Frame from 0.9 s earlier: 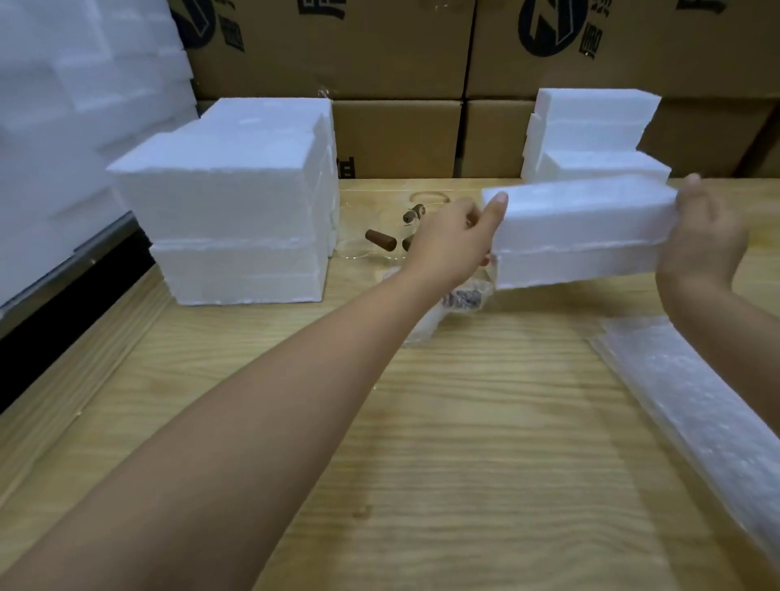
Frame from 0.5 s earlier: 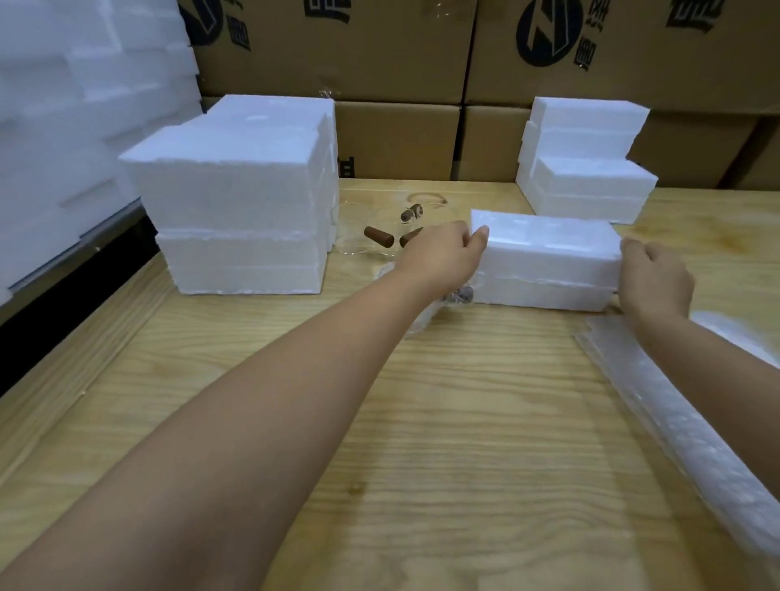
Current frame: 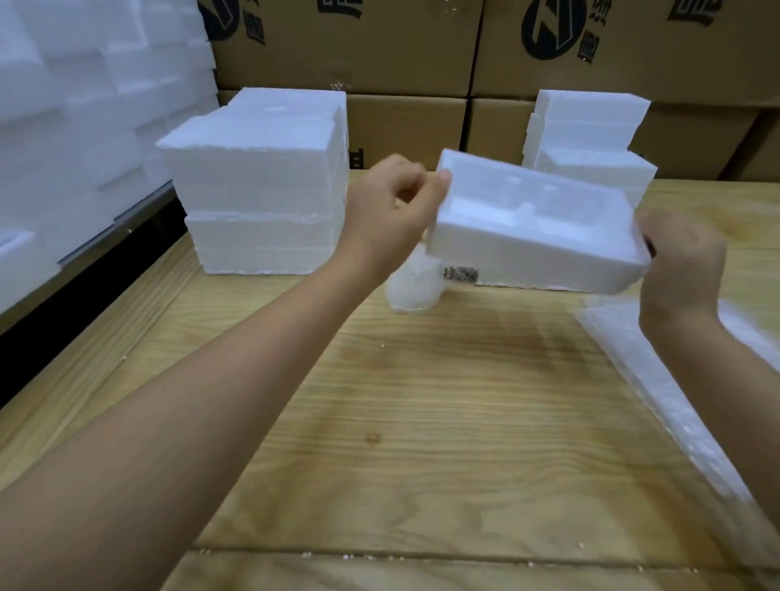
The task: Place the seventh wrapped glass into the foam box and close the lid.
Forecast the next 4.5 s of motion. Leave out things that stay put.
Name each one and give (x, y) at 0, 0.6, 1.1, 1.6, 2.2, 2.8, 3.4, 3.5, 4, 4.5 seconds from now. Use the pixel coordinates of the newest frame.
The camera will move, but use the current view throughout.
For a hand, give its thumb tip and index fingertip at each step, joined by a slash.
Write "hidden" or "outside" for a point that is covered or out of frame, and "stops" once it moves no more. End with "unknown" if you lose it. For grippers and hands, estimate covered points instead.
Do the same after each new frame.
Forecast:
white foam box base: (536, 222) (465, 339) (459, 333) stops
bubble-wrapped glass with brown handle: (424, 279) (424, 279) (426, 269) (429, 244) (426, 234) (431, 228) (428, 231) (427, 231) (437, 300) (437, 312)
left hand: (442, 166)/(420, 212) (382, 302)/(354, 324) (416, 280)/(419, 266) (412, 277)/(406, 218) (402, 260)/(396, 216) (395, 240)/(394, 203) (404, 236)/(393, 209) (399, 254)/(392, 198) (397, 336)/(411, 294) (386, 326)/(410, 308)
right hand: (636, 232)/(656, 265) (545, 308)/(573, 345) (469, 262)/(468, 284) (479, 238)/(478, 243) (471, 244)/(472, 221) (483, 209)/(484, 239) (479, 219)/(470, 251) (477, 226)/(472, 247) (489, 301)/(493, 293) (476, 325)/(495, 310)

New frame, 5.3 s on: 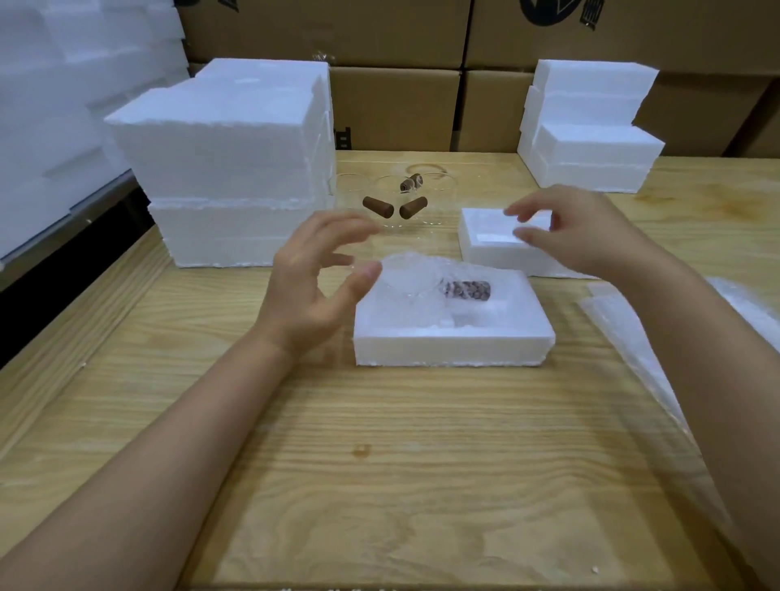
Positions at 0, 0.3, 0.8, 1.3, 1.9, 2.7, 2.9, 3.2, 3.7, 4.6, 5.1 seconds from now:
white foam box base: (452, 320) (452, 320) (452, 320) (452, 320) (452, 320) (452, 320) (452, 320) (451, 366) (455, 318) (427, 360) (239, 369)
white foam box lid: (533, 242) (531, 233) (451, 109) (453, 193) (462, 274) (465, 284) (464, 292) (456, 295) (460, 261) (433, 293) (232, 296)
left hand: (375, 256)/(381, 228) (333, 232)/(345, 221) (304, 206)/(320, 207) (328, 190)/(335, 159) (359, 251)/(365, 229) (366, 252)/(378, 234) (358, 256)/(377, 251) (378, 371)/(378, 253) (373, 315)/(379, 225) (355, 355)/(353, 245) (194, 372)/(181, 251)
right hand: (511, 223)/(501, 211) (507, 246)/(500, 237) (493, 182)/(496, 162) (635, 194)/(539, 162) (545, 250)/(516, 235) (543, 254)/(538, 245) (555, 271)/(539, 258) (509, 389)/(528, 259) (521, 301)/(528, 222) (487, 369)/(516, 263) (336, 352)/(345, 256)

